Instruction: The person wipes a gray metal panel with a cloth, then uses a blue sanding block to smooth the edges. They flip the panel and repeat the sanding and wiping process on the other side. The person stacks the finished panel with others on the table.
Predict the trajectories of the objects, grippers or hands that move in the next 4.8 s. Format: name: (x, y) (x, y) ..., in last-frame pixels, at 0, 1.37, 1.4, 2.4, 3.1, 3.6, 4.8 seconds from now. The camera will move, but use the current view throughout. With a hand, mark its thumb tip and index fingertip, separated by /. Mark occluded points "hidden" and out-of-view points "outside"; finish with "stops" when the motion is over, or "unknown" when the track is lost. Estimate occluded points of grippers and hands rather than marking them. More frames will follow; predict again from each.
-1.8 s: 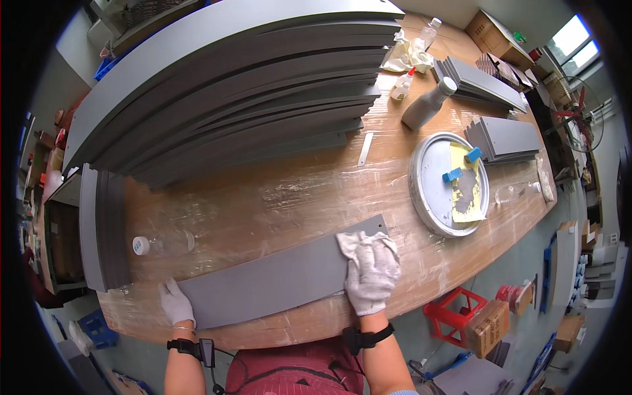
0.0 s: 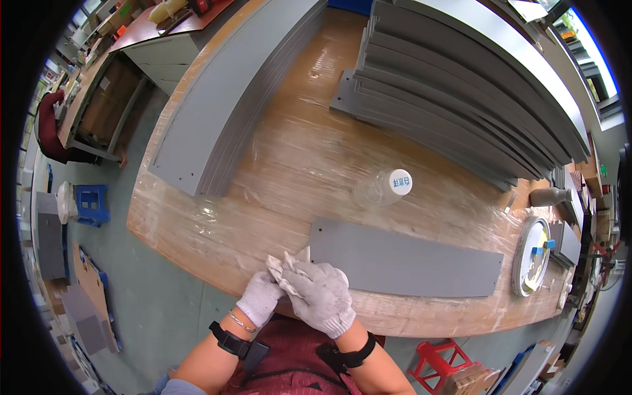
gray panel with holes and a groove: (413, 265) (438, 263) (438, 261) (433, 260) (421, 261) (412, 262) (411, 260)
white wiping cloth: (301, 273) (491, 294) stops
thin metal scraper blade: (512, 200) (507, 195) (507, 193) (439, 252) (433, 265) (356, 241) (314, 232)
left hand: (287, 284)/(289, 274) (280, 250)/(277, 251) (280, 250)/(277, 251) (293, 249)/(288, 250) (297, 249)/(293, 249) (299, 262)/(298, 255) (307, 267)/(304, 264)
right hand: (298, 287)/(292, 269) (502, 198)/(504, 201) (503, 197)/(504, 200) (435, 262)/(441, 250) (430, 274)/(436, 263) (344, 259)/(342, 245) (326, 248)/(320, 232)

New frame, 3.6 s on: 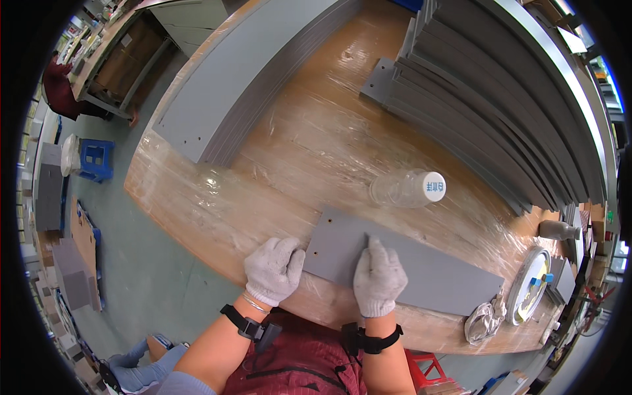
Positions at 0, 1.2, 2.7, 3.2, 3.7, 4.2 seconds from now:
gray panel with holes and a groove: (420, 274) (418, 271) (457, 280) (449, 318) (423, 342) (375, 326)
thin metal scraper blade: (366, 240) (305, 215) (505, 317) (499, 335) (483, 364) (464, 366)
left hand: (301, 251)/(301, 243) (308, 257)/(306, 253) (417, 252)/(429, 228) (346, 330)/(373, 287) (306, 343)/(350, 312) (370, 363)/(396, 355)
right hand: (349, 256)/(350, 241) (332, 241)/(329, 223) (486, 317)/(488, 313) (457, 334)/(454, 335) (446, 361)/(443, 362) (449, 356)/(443, 360)

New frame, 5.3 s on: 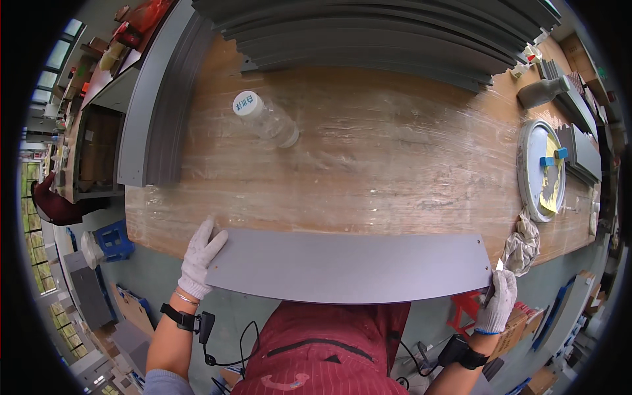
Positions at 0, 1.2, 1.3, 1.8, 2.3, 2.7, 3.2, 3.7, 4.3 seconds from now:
gray panel with holes and a groove: (354, 267) (368, 216) (367, 216) (368, 215) (367, 216) (367, 215) (371, 211) (384, 207) (399, 203)
thin metal scraper blade: (495, 276) (320, 234) (309, 253) (413, 230) (441, 237) (425, 240) (435, 208) (283, 190) (250, 205)
left hand: (227, 260)/(224, 236) (246, 221)/(242, 204) (245, 220)/(243, 203) (246, 219)/(245, 205) (244, 218)/(243, 204) (242, 218)/(241, 204) (213, 205)/(250, 202) (216, 204)/(266, 200) (242, 207)/(276, 202)
right hand: (500, 269)/(495, 274) (332, 246)/(328, 232) (322, 267)/(318, 255) (416, 241)/(419, 231) (438, 245)/(443, 236) (427, 253)/(431, 241) (437, 216)/(441, 208) (282, 207)/(278, 195) (261, 210)/(256, 200)

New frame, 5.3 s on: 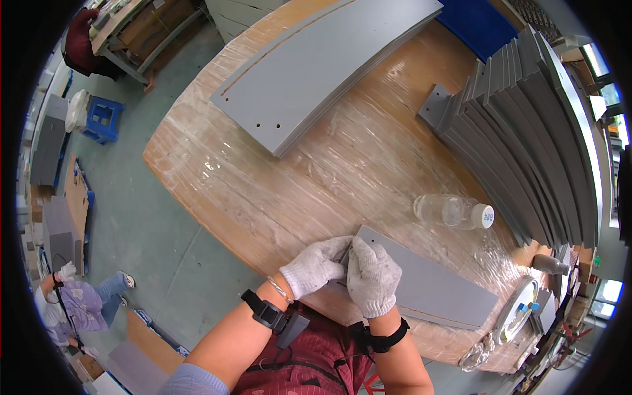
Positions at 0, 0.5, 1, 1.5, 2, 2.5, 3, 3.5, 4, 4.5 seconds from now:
gray panel with holes and a groove: (427, 287) (427, 289) (421, 287) (406, 286) (414, 284) (457, 292) (457, 292) (457, 292) (457, 292) (451, 290)
white wiping cloth: (477, 353) (477, 353) (477, 353) (477, 353) (477, 353) (479, 350) (479, 349) (477, 349) (473, 345) (474, 320)
thin metal scraper blade: (350, 247) (351, 246) (430, 268) (477, 278) (505, 291) stops
clear plastic bottle with printed white cap: (452, 211) (452, 211) (452, 211) (452, 211) (452, 211) (462, 203) (495, 334) (499, 331) (481, 236) (481, 237)
left hand: (346, 274)/(358, 241) (346, 271)/(358, 242) (337, 226)/(362, 240) (324, 237)/(333, 229) (319, 222)/(316, 197) (416, 185)/(409, 156) (457, 318)/(463, 305) (461, 316)/(468, 295) (436, 219)/(435, 178) (414, 262)/(424, 239)
right hand: (360, 250)/(360, 238) (358, 251)/(357, 241) (337, 316)/(330, 306) (467, 279)/(474, 274) (510, 313)/(511, 310) (478, 344)/(484, 344) (477, 345)/(486, 345) (476, 345)/(483, 345) (472, 343)/(480, 343) (474, 320)/(480, 318)

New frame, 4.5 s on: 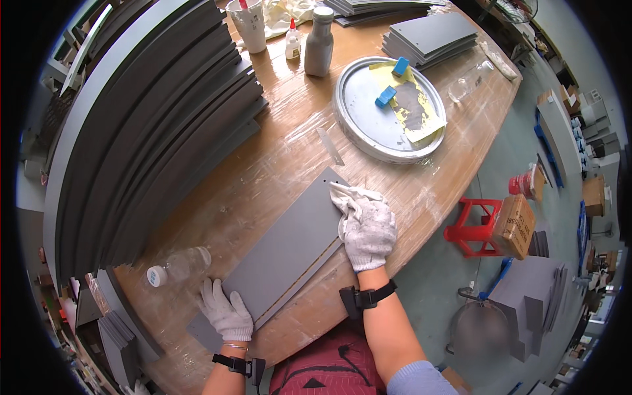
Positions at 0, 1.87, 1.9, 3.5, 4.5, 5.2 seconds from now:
gray panel with holes and a groove: (276, 259) (283, 254) (284, 255) (292, 249) hidden (291, 249)
white wiping cloth: (357, 207) (427, 186) (424, 184) (434, 193) (434, 193) (411, 203)
thin metal scraper blade: (330, 146) (330, 146) (330, 146) (375, 210) (378, 210) (348, 170)
right hand: (351, 212)/(356, 200) (423, 171)/(431, 162) (418, 166)/(425, 157) (377, 218)/(379, 207) (382, 216)/(383, 208) (409, 205)/(413, 191)

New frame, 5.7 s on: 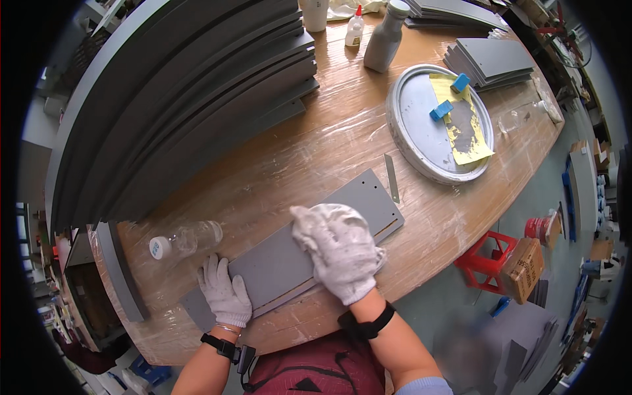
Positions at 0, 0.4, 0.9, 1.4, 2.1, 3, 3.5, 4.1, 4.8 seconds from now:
gray panel with holes and a groove: (291, 259) (288, 259) (216, 303) (216, 303) (216, 303) (216, 303) (216, 303) (224, 296) (216, 294)
white wiping cloth: (334, 233) (252, 309) (210, 292) (213, 299) (341, 215) (346, 227) (320, 225) (232, 310) (190, 292)
clear plastic bottle with printed white cap: (188, 239) (188, 239) (188, 239) (188, 239) (188, 239) (218, 318) (189, 232) (178, 243) (178, 243)
left hand: (239, 280)/(224, 261) (203, 297)/(188, 285) (230, 329)/(207, 314) (231, 333)/(215, 319) (214, 264)/(170, 246) (221, 313)/(224, 300) (208, 220)/(184, 217) (240, 330)/(231, 326) (237, 327)/(236, 324)
right hand: (314, 246)/(314, 219) (242, 326)/(230, 312) (214, 293)/(210, 275) (222, 278)/(220, 267) (340, 185)/(348, 179) (338, 193)/(337, 184) (320, 198)/(318, 183) (253, 297)/(237, 294) (197, 276)/(187, 269)

